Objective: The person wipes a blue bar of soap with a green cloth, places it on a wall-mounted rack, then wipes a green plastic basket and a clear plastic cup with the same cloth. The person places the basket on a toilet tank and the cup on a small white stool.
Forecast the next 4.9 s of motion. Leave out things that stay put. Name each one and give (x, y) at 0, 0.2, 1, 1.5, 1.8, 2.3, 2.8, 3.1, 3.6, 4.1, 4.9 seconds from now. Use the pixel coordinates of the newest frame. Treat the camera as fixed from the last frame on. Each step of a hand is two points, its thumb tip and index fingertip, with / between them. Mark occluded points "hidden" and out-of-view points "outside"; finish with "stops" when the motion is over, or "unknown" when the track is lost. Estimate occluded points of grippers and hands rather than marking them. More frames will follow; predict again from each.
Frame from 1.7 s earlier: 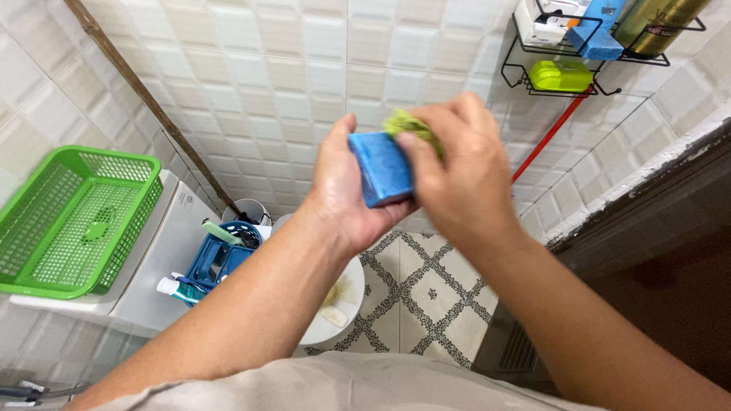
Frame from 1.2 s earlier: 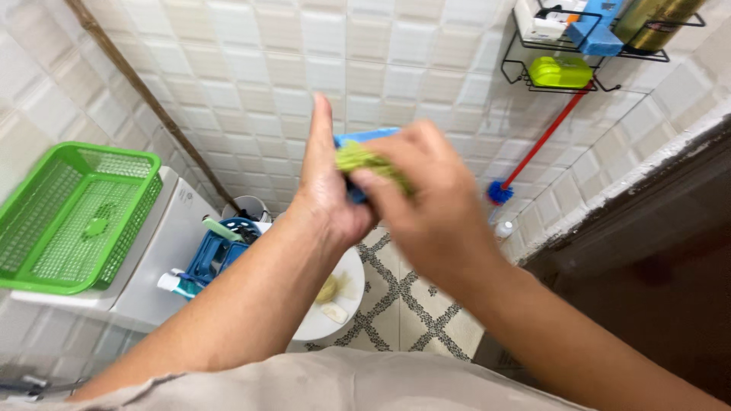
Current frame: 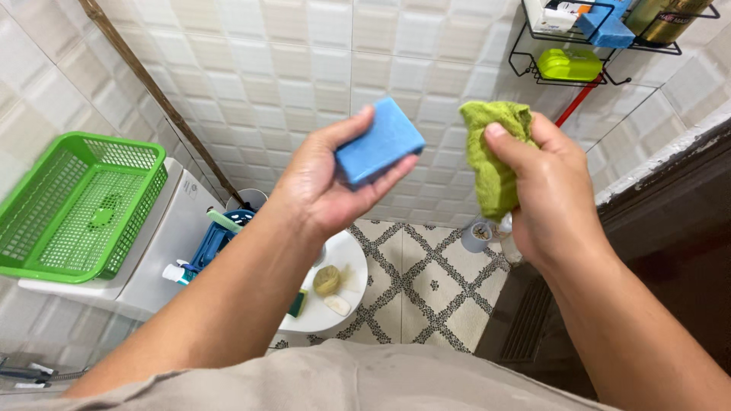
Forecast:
blue bar of soap: (379, 142) (375, 146) (410, 159) (413, 165) (414, 169) (417, 176) (417, 176) (417, 176) (418, 176) (415, 168) (412, 156)
green cloth: (496, 154) (461, 168) (476, 135) (403, 168) (396, 175) (467, 163) (409, 172) (415, 171) (460, 160) (403, 127) (467, 168)
left hand: (364, 109)/(380, 117) (367, 110)/(389, 122) (425, 182)/(431, 139) (416, 198)/(416, 190) (421, 201)/(422, 187) (427, 204)/(437, 177) (427, 197)/(430, 185) (431, 202)/(436, 186) (421, 204)/(428, 185) (413, 163)/(414, 150) (403, 131)/(440, 136)
right hand: (490, 126)/(480, 118) (459, 150)/(448, 137) (458, 138)/(448, 121) (430, 183)/(407, 163) (427, 190)/(407, 168) (456, 168)/(441, 145) (438, 181)/(421, 167) (441, 191)/(421, 167) (451, 166)/(437, 143) (429, 138)/(412, 114) (469, 178)/(472, 156)

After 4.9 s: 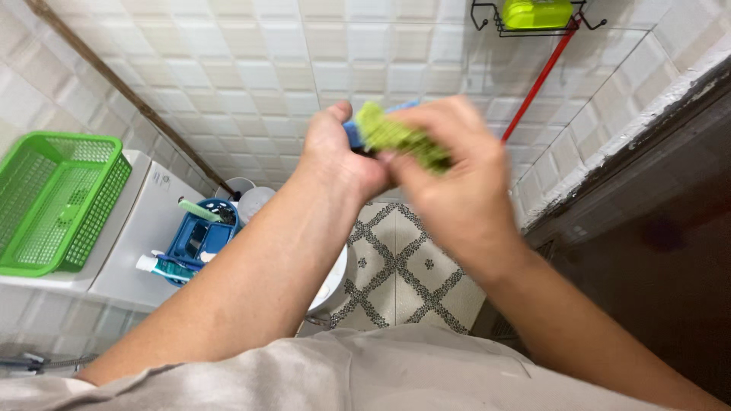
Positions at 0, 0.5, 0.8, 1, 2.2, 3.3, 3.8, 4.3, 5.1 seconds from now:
blue bar of soap: (363, 129) (383, 126) (383, 123) (391, 128) (377, 130) (377, 114) (382, 117) (393, 103) (428, 136)
green cloth: (400, 137) (456, 109) (454, 110) (440, 109) (389, 88) (506, 113) (441, 116) (519, 128) (497, 89)
left hand: (349, 102)/(394, 104) (352, 111)/(385, 120) (362, 76)/(389, 85) (337, 51)/(417, 79) (337, 55)/(405, 56) (312, 52)/(402, 68) (312, 56)/(406, 83) (427, 66)/(421, 96) (470, 180)/(459, 113)
right hand: (404, 148)/(404, 123) (438, 116)/(446, 96) (438, 122)/(439, 96) (432, 114)/(427, 93) (408, 117)/(390, 87) (542, 51)/(498, 57) (422, 120)/(420, 95) (513, 93)/(499, 88) (480, 100)/(468, 89)

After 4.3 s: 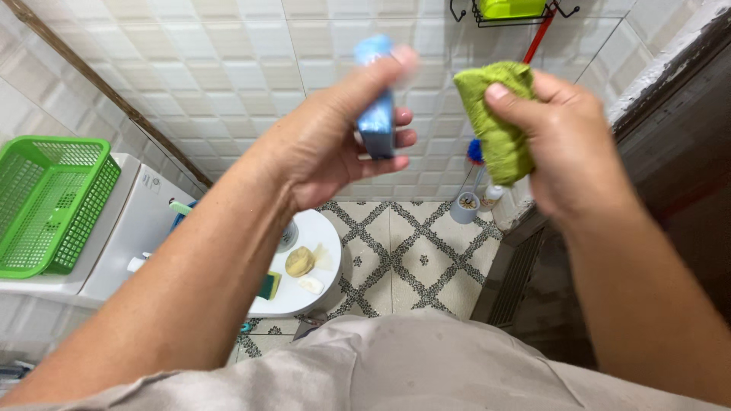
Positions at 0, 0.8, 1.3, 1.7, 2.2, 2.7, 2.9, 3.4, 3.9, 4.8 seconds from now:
blue bar of soap: (376, 100) (409, 129) (407, 129) (401, 111) (409, 117) (402, 143) (404, 147) (403, 154) (398, 152) (380, 103)
green cloth: (499, 120) (470, 79) (471, 95) (480, 86) (512, 138) (504, 148) (504, 152) (507, 163) (498, 152) (487, 107)
left hand: (403, 61)/(404, 94) (448, 167)/(439, 106) (442, 161)/(433, 97) (443, 151)/(434, 70) (437, 181)/(439, 89) (433, 197)/(442, 127) (436, 199)/(442, 130) (432, 207)/(440, 140) (428, 203)/(438, 136) (323, 44)/(399, 101)
right hand: (491, 87)/(478, 83) (454, 91)/(443, 81) (445, 113)/(426, 84) (471, 109)/(452, 84) (452, 104)/(444, 73) (455, 129)/(446, 111) (452, 133)/(447, 114) (446, 145)/(450, 122) (443, 134)/(440, 115) (514, 50)/(458, 75)

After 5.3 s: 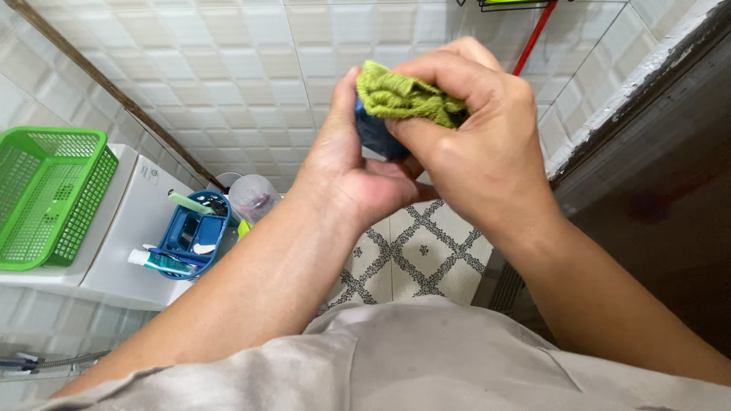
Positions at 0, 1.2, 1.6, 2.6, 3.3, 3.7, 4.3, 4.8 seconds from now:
blue bar of soap: (377, 128) (346, 94) (351, 84) (340, 87) (352, 101) (366, 126) (365, 118) (381, 148)
green cloth: (408, 97) (367, 85) (393, 90) (438, 115) (415, 101) (393, 110) (396, 104) (414, 107)
left hand: (350, 63)/(416, 88) (315, 40)/(372, 59) (315, 40)/(374, 62) (295, 25)/(357, 76) (308, 30)/(373, 95) (339, 47)/(383, 121) (344, 47)/(382, 122) (366, 80)/(386, 150)
right hand: (409, 130)/(403, 99) (401, 128)/(373, 79) (406, 117)/(385, 68) (429, 123)/(429, 85) (406, 113)/(398, 71) (404, 121)/(379, 101) (402, 106)/(383, 86) (418, 109)/(394, 86)

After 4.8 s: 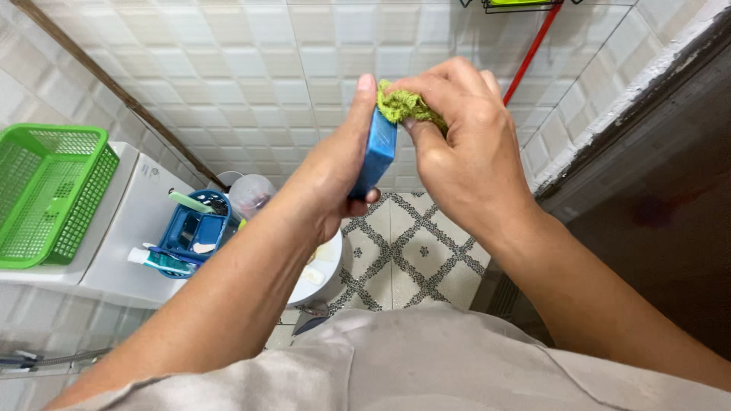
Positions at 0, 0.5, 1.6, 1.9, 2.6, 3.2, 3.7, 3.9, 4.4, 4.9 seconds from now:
blue bar of soap: (376, 148) (346, 139) (371, 152) (373, 151) (358, 153) (367, 131) (358, 154) (368, 150) (351, 155) (344, 144)
green cloth: (408, 107) (380, 138) (406, 114) (405, 114) (384, 121) (464, 110) (382, 123) (398, 108) (370, 132) (371, 139)
left hand: (359, 80)/(381, 150) (353, 72)/(364, 143) (363, 80)/(371, 153) (362, 83)/(371, 155) (350, 78)/(375, 140) (345, 70)/(400, 133) (355, 77)/(385, 142) (361, 84)/(390, 144) (353, 77)/(386, 137) (345, 69)/(380, 128)
right hand: (412, 109)/(388, 86) (394, 150)/(369, 128) (417, 123)/(389, 90) (418, 123)/(390, 92) (401, 133)/(371, 102) (448, 70)/(444, 57) (384, 134)/(362, 112) (397, 119)/(374, 87) (385, 149)/(349, 110) (395, 161)/(350, 112)

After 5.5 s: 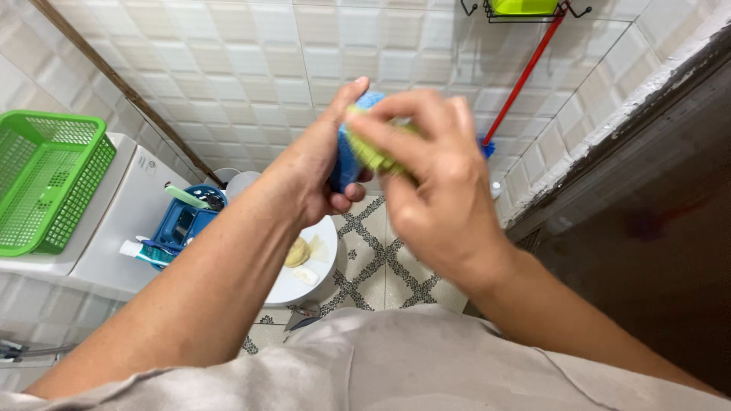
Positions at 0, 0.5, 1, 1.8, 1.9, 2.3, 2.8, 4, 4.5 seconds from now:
blue bar of soap: (351, 145) (372, 139) (393, 158) (370, 122) (370, 116) (388, 118) (505, 23) outside outside
green cloth: (377, 143) (420, 141) (450, 146) (396, 131) (393, 130) (452, 148) (518, 85) (611, 12) (606, 22)
left hand: (360, 74)/(379, 146) (363, 75)/(378, 142) (398, 102)/(415, 139) (350, 119)/(373, 120) (348, 108)/(368, 110) (403, 95)/(421, 97) (474, 5)/(481, 66) (528, 2)/(539, 1) outside/(521, 4)
right hand: (406, 171)/(358, 127) (405, 133)/(394, 105) (440, 92)/(417, 99) (401, 139)/(385, 117) (390, 139)/(388, 118) (434, 120)/(443, 81) (520, 27)/(505, 36) outside outside

